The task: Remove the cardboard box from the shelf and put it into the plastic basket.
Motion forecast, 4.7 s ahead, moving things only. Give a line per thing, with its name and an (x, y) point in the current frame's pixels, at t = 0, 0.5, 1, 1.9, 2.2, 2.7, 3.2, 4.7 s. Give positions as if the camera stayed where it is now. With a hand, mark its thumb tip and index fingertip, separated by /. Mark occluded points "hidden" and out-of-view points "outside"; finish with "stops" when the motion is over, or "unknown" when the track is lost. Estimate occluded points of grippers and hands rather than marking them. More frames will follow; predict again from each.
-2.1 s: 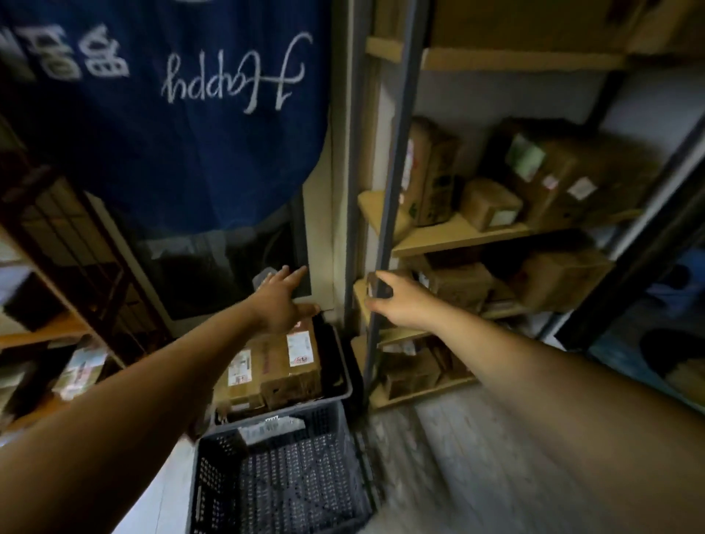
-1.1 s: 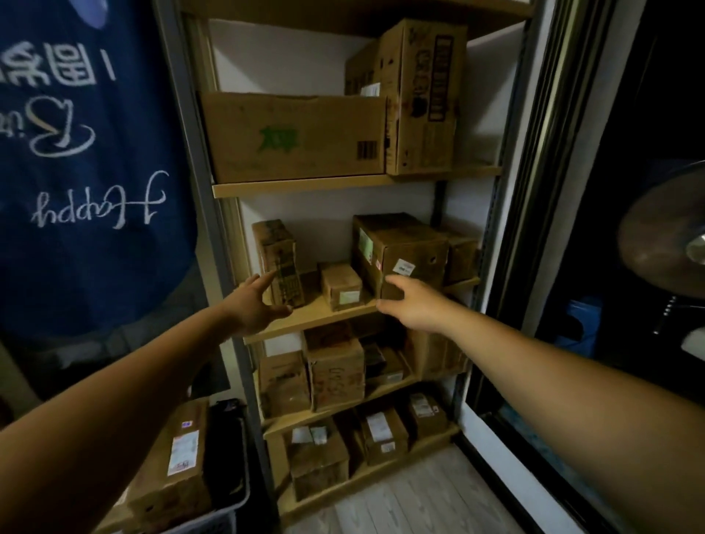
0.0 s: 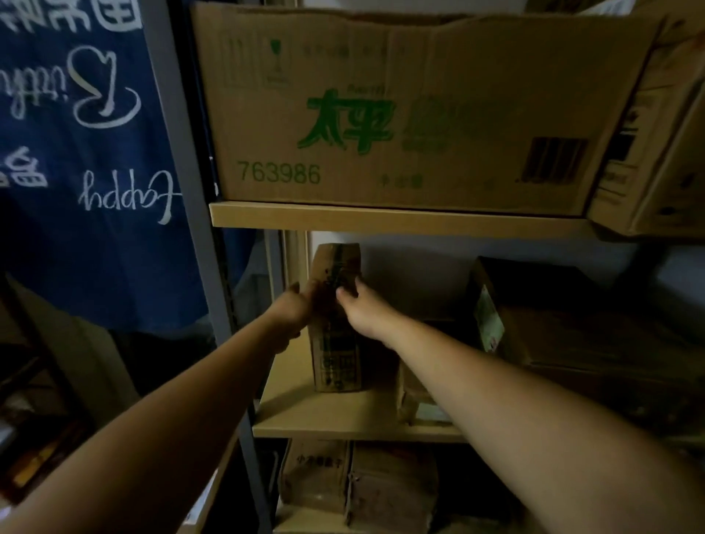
narrow printed cardboard box: (336, 317) (331, 331) (330, 383) (344, 363) (340, 359) (342, 349) (332, 406) (321, 343)
left hand: (319, 279)/(313, 289) (312, 322)/(305, 309) (290, 390)/(303, 366) (292, 421)/(281, 412) (273, 430)/(257, 378) (283, 413)/(279, 371) (338, 368)/(335, 330) (312, 374)/(307, 306)
right hand: (336, 285)/(346, 273) (339, 322)/(344, 294) (290, 398)/(349, 348) (439, 374)/(418, 387) (438, 417)/(430, 377) (401, 389)/(428, 343) (323, 399)/(367, 345) (388, 396)/(425, 363)

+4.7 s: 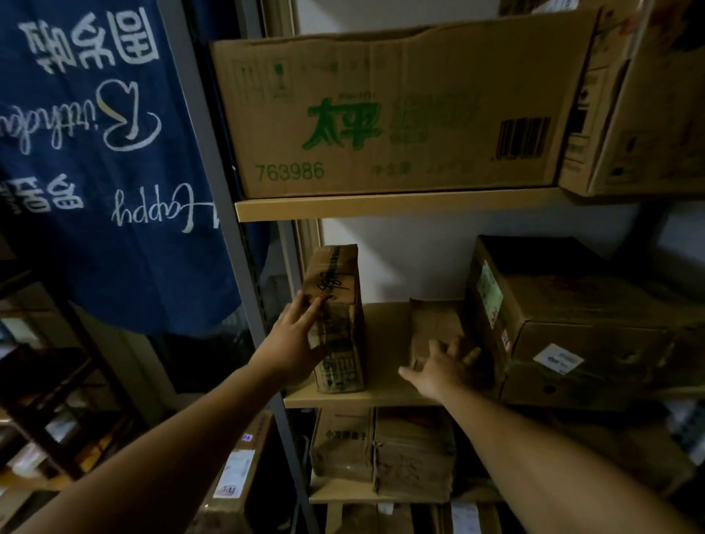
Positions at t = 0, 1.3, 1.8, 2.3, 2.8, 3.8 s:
small taped cardboard box: (438, 335) (429, 359) (424, 345) (405, 306) (407, 311) (424, 305)
left hand: (329, 346)/(321, 289) (427, 353)/(415, 354) (423, 351)/(402, 328) (416, 326)/(398, 320) (379, 334)/(373, 295) (405, 332)/(414, 299)
right hand: (400, 365)/(433, 336) (455, 368)/(463, 358) (439, 357)/(457, 353) (442, 338)/(452, 310) (428, 342)/(462, 303) (424, 372)/(452, 299)

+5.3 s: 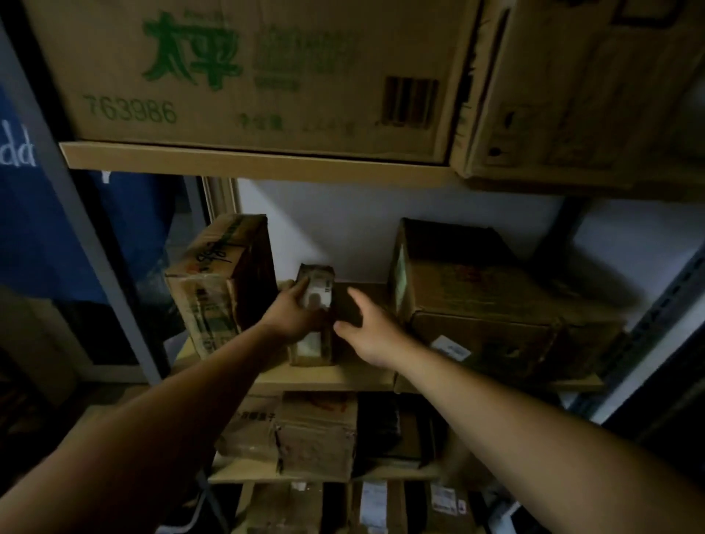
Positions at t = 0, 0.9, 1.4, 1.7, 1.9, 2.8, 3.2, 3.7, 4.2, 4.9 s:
large cardboard box with green label: (474, 303) (432, 317) (418, 321) (417, 348) (425, 356) (446, 360) (454, 364) (449, 361) (437, 358) (402, 391)
left hand: (329, 307)/(307, 276) (415, 315)/(405, 311) (387, 418)/(366, 355) (393, 448)/(364, 394) (417, 451)/(380, 401) (478, 442)/(460, 358) (492, 422)/(473, 348) (450, 426)/(429, 410) (444, 525)/(401, 446) outside/(349, 531)
right hand: (334, 317)/(349, 283) (489, 335)/(496, 306) (447, 422)/(491, 357) (460, 464)/(501, 378) (486, 476)/(518, 383) (559, 439)/(559, 379) (576, 380)/(554, 380) (609, 402)/(576, 374) (570, 505)/(576, 439) outside/(553, 492)

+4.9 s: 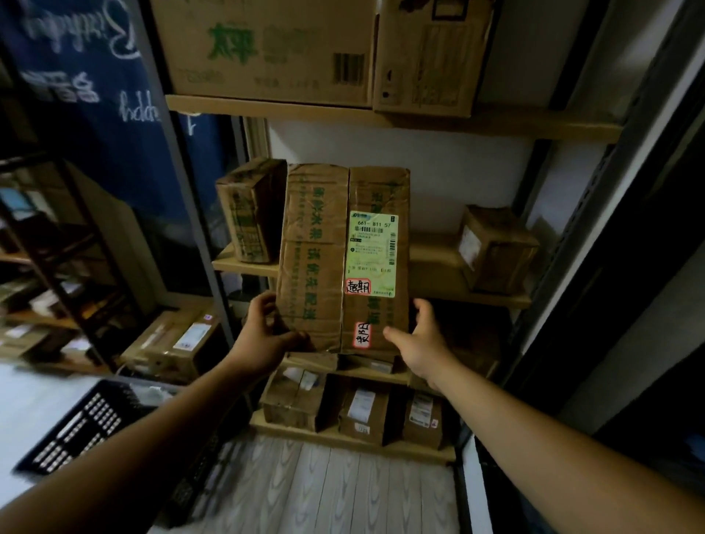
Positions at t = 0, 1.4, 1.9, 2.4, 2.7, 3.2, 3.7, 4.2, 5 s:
large cardboard box with green label: (344, 264) outside outside outside outside (43, 374) (101, 427) (119, 439) (107, 431)
left hand: (303, 334)/(281, 292) outside outside outside outside outside/(13, 351) (70, 429)/(74, 413) (84, 452)/(95, 427) (82, 446)/(91, 417)
right hand: (385, 327)/(403, 299) outside/(3, 324) outside/(12, 293) outside/(33, 279) (16, 302)/(44, 293) (86, 391)/(109, 387) (124, 444)/(143, 440) (135, 462)/(152, 457) (120, 454)/(149, 443)

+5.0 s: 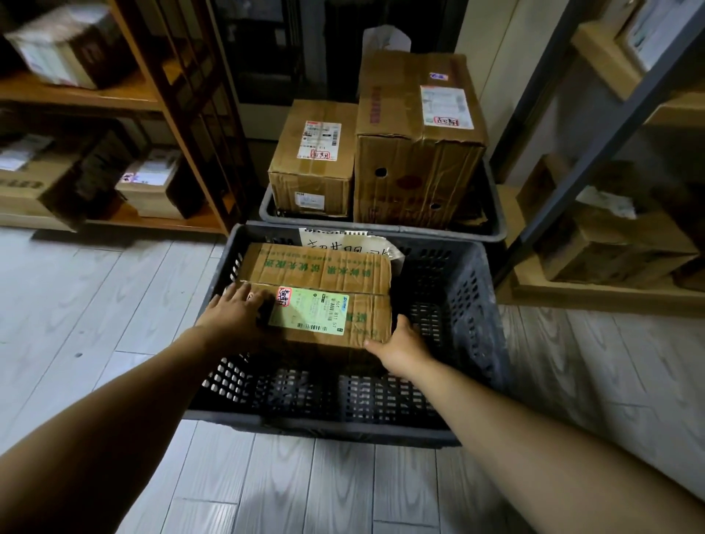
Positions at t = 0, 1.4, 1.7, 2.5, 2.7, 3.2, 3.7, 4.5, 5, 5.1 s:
large cardboard box with green label: (316, 303) (325, 289) stops

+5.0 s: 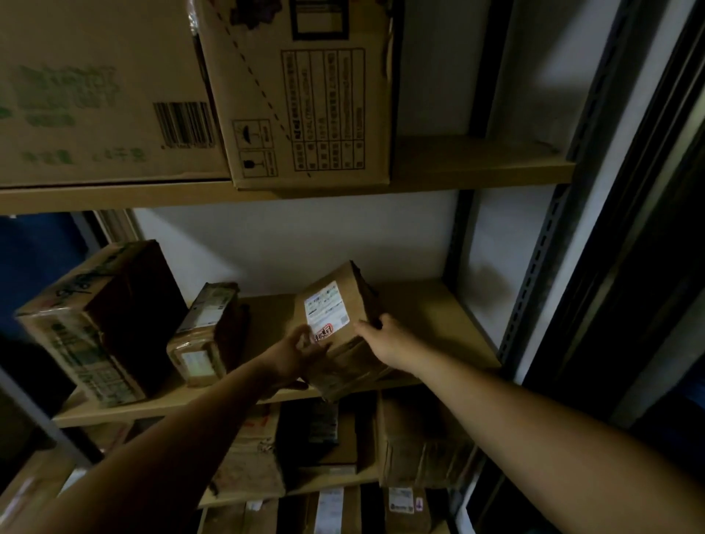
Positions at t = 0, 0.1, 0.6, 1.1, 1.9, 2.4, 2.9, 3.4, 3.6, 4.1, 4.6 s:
plain cardboard box with white label and red stamp: (339, 328) (341, 329) (344, 319) (328, 300) (169, 380) outside outside outside outside outside outside
left hand: (328, 345)/(315, 332) (327, 348)/(313, 348) (323, 352)/(314, 319) (299, 361)/(280, 313) (112, 501)/(93, 434) outside outside outside outside outside outside
right hand: (353, 317)/(372, 316) (366, 319)/(376, 315) (376, 333)/(383, 325) (362, 342)/(373, 318) (196, 433)/(216, 395) outside outside outside outside outside outside

